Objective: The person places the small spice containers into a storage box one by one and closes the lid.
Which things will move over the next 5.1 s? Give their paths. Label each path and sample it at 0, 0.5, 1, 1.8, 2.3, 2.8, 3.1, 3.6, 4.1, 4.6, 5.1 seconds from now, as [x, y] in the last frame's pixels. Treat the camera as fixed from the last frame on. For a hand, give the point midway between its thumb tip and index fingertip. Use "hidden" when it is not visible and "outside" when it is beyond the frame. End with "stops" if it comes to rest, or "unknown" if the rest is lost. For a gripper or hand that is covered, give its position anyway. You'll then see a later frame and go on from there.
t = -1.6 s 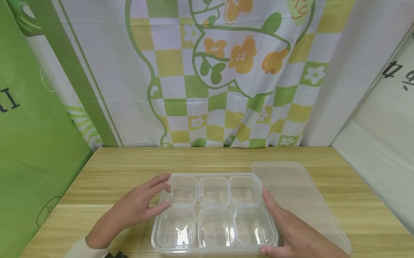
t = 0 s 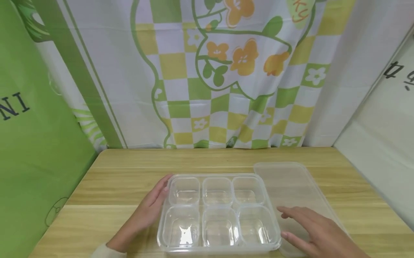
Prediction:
translucent storage box lid: [300, 199] [300, 199] [300, 199] [299, 199] [298, 169] [300, 167] [298, 165] [289, 159] [284, 140] [252, 167] [229, 195]
left hand: [173, 179] [174, 178] [174, 177] [174, 177] [174, 177] [174, 177] [174, 177] [175, 177] [174, 170] [175, 156] [175, 156]
right hand: [280, 220] [281, 237] [284, 248] [289, 247] [314, 199] [339, 182] [344, 176] [343, 168] [347, 153] [317, 154] [291, 163]

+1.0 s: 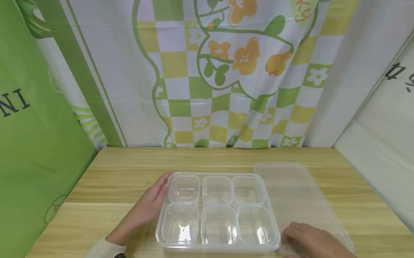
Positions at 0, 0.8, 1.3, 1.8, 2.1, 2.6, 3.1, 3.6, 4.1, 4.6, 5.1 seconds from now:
translucent storage box lid: [301, 201] [300, 199] [299, 169] [301, 167] [298, 166] [290, 160] [286, 140] [252, 167] [229, 195] [220, 201] [218, 203]
left hand: [175, 176] [174, 176] [174, 176] [174, 176] [174, 176] [176, 176] [175, 169] [176, 155] [175, 155] [174, 166] [176, 170]
right hand: [284, 248] [289, 247] [315, 199] [340, 183] [345, 177] [345, 169] [349, 153] [318, 155] [292, 163] [274, 167] [267, 170]

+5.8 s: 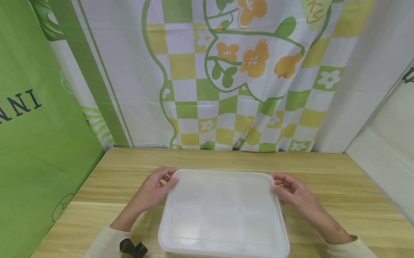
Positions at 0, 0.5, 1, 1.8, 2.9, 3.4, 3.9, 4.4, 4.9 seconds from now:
left hand: [183, 175] [182, 176] [183, 174] [183, 175] [183, 173] [183, 174] [180, 188] [174, 207] unknown
right hand: [273, 179] [270, 181] [269, 181] [269, 180] [266, 180] [266, 180] [273, 190] [280, 219] unknown

